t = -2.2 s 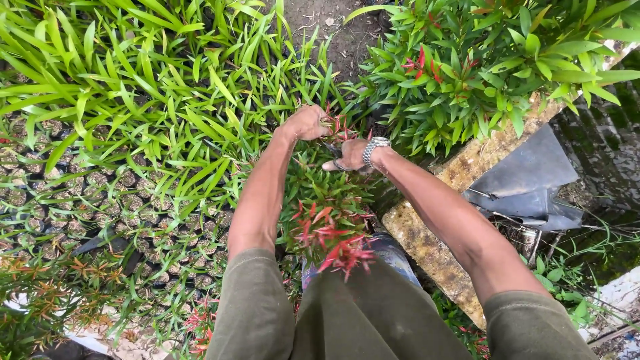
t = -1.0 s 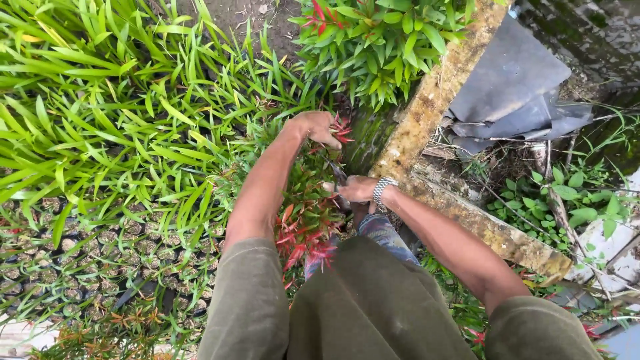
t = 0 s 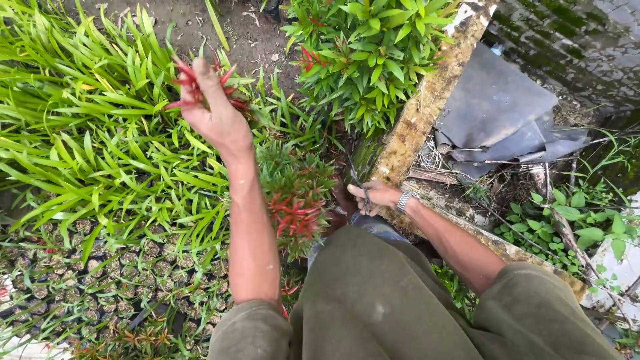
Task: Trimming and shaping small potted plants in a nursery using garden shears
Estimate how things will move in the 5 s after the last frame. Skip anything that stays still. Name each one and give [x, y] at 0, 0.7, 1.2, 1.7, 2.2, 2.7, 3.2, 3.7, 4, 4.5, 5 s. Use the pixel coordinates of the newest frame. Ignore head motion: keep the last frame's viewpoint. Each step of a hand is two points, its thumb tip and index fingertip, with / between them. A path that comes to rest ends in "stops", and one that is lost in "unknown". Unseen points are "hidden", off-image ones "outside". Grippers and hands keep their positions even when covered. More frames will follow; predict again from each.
garden shears: [357, 182] [346, 189] [354, 203] [320, 275] [332, 289] [323, 283] [313, 289] [310, 287] [304, 302] [307, 284] [273, 309]
left hand: [210, 69]/[223, 68] [373, 201]/[369, 189] [352, 264]/[347, 257] [354, 313]/[350, 308] [372, 326]/[366, 323] [345, 347]/[340, 355] [312, 335]/[308, 337] [314, 344]/[313, 348] [310, 339]/[310, 343] outside [265, 343]/[258, 350]
right hand: [348, 189]/[357, 203] [327, 181]/[339, 199] [357, 205]/[366, 202] [335, 279]/[335, 258] [356, 287]/[357, 263] [339, 277]/[316, 276] [325, 285]/[305, 289] [326, 276]/[309, 278] [313, 294]/[293, 300] [326, 293]/[302, 278] [291, 306]/[262, 305]

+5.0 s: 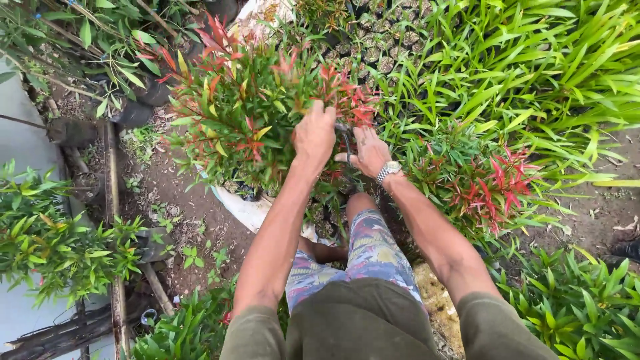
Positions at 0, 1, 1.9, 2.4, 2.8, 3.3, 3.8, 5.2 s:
garden shears: [347, 140] [309, 176] [307, 155] [299, 143] [281, 141] [262, 122] [311, 134] [329, 86]
bunch of red and green leaf clippings: hidden hidden hidden hidden hidden [225, 66] [102, 139] hidden
left hand: [332, 122]/[330, 114] [304, 159]/[246, 142] [278, 140]/[277, 137] [217, 170]/[216, 170] [257, 120]/[197, 88] [216, 90]/[219, 89] [120, 124]/[117, 133] [233, 83]/[217, 26]
right hand: [342, 158]/[355, 131] [306, 180]/[323, 151] [305, 171]/[315, 143] [286, 173]/[317, 141] [269, 166]/[301, 138] [248, 145]/[277, 125] [305, 159]/[321, 133] [330, 115]/[338, 86]

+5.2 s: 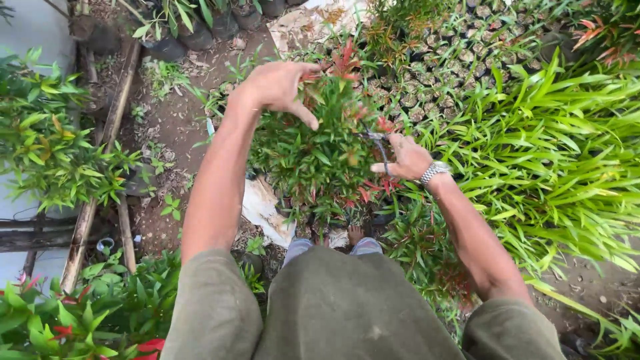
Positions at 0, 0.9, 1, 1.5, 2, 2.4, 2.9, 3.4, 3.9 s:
garden shears: [379, 143] [376, 142] [364, 184] [317, 181] [311, 184] [303, 209] [284, 175] [277, 157] [291, 199]
bunch of red-tipped shoots: [343, 62] [161, 177] [196, 198] [291, 145] [277, 155] [230, 173] [247, 101] [232, 121] [232, 160]
left hand: [319, 126]/[321, 68] [190, 152]/[188, 163] [230, 179]/[218, 185] [310, 147]/[304, 138] [291, 159]/[286, 146] [230, 169]/[235, 167] [274, 108]/[269, 109] [248, 124]/[236, 114] [269, 174]/[245, 157]
right hand: [372, 168]/[385, 143] [375, 182]/[372, 171] [369, 208]/[365, 204] [314, 198]/[305, 191] [304, 195]/[300, 190] [306, 229]/[299, 220] [280, 185]/[276, 189] [274, 172]/[279, 176] [289, 210]/[286, 209]

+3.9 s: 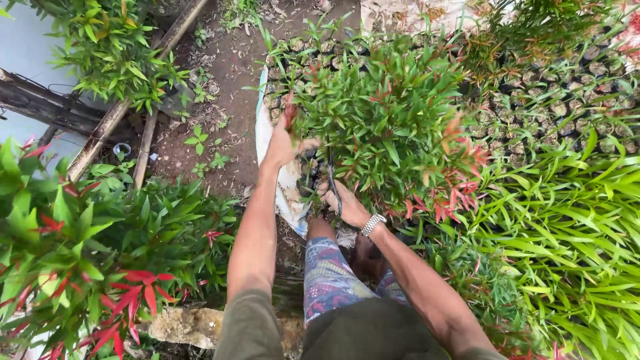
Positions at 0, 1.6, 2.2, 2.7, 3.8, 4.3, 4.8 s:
garden shears: [332, 180] [335, 150] [373, 213] [369, 179] [386, 221] [414, 231] [407, 224]
bunch of red-tipped shoots: [291, 112] [283, 98] hidden hidden hidden hidden hidden
left hand: [324, 143]/[305, 115] [268, 91]/[287, 90] [339, 200]/[303, 156] [358, 163]/[357, 162] [307, 211]/[304, 203] [340, 212]/[341, 206] [396, 214]/[397, 203]
right hand: [326, 191]/[321, 188] [325, 170]/[326, 161] [380, 227]/[367, 219] [379, 183]/[359, 189] [372, 231]/[392, 226] [395, 239]/[413, 244] [393, 221]/[406, 225]

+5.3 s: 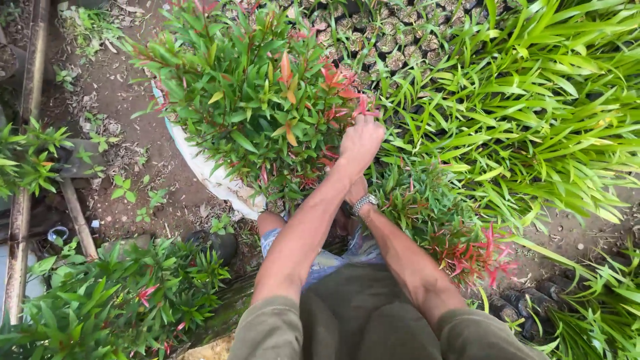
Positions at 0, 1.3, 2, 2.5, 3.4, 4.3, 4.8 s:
garden shears: hidden [328, 145] [323, 152] [335, 170] [325, 145] [350, 155] [332, 173]
handful of red leaf tips: [355, 103] [342, 109] [328, 112] [210, 170] hidden hidden hidden
left hand: [371, 134]/[372, 134] [335, 117]/[330, 108] [326, 127]/[317, 124] [231, 167]/[237, 172] [300, 96]/[299, 88] [203, 251]/[181, 221] [297, 181]/[285, 168]
right hand: [331, 174]/[352, 162] [314, 156]/[330, 129] [314, 164]/[329, 153] [318, 187]/[344, 164] [304, 169]/[336, 148] [325, 170]/[341, 161] [316, 189]/[335, 178]

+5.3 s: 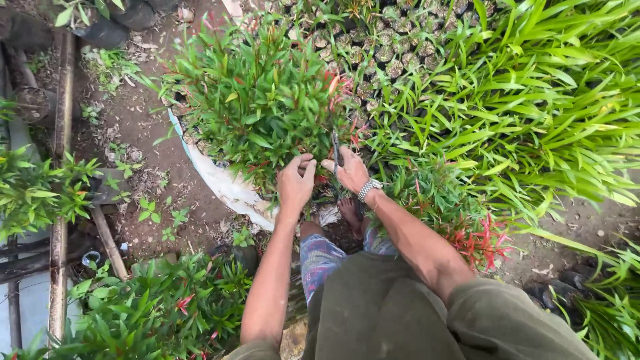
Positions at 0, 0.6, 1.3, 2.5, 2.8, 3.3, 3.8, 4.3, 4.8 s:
garden shears: [337, 150] [373, 175] [308, 213] [335, 203] [344, 189] [360, 167] [355, 165] [358, 183] [364, 182]
left hand: [315, 165]/[312, 164] [278, 219]/[276, 227] [277, 229]/[279, 227] [327, 150]/[332, 146] [335, 122]/[341, 117] [361, 129]/[364, 128] [362, 140]/[363, 141] [359, 75]/[360, 74] [348, 35]/[351, 32]
right hand: [323, 166]/[339, 164] [358, 172]/[364, 190] [293, 209]/[311, 216] [334, 197]/[332, 197] [331, 184]/[336, 198] [343, 165]/[358, 162] [339, 174]/[352, 181] [350, 191]/[363, 197] [355, 182]/[365, 197]

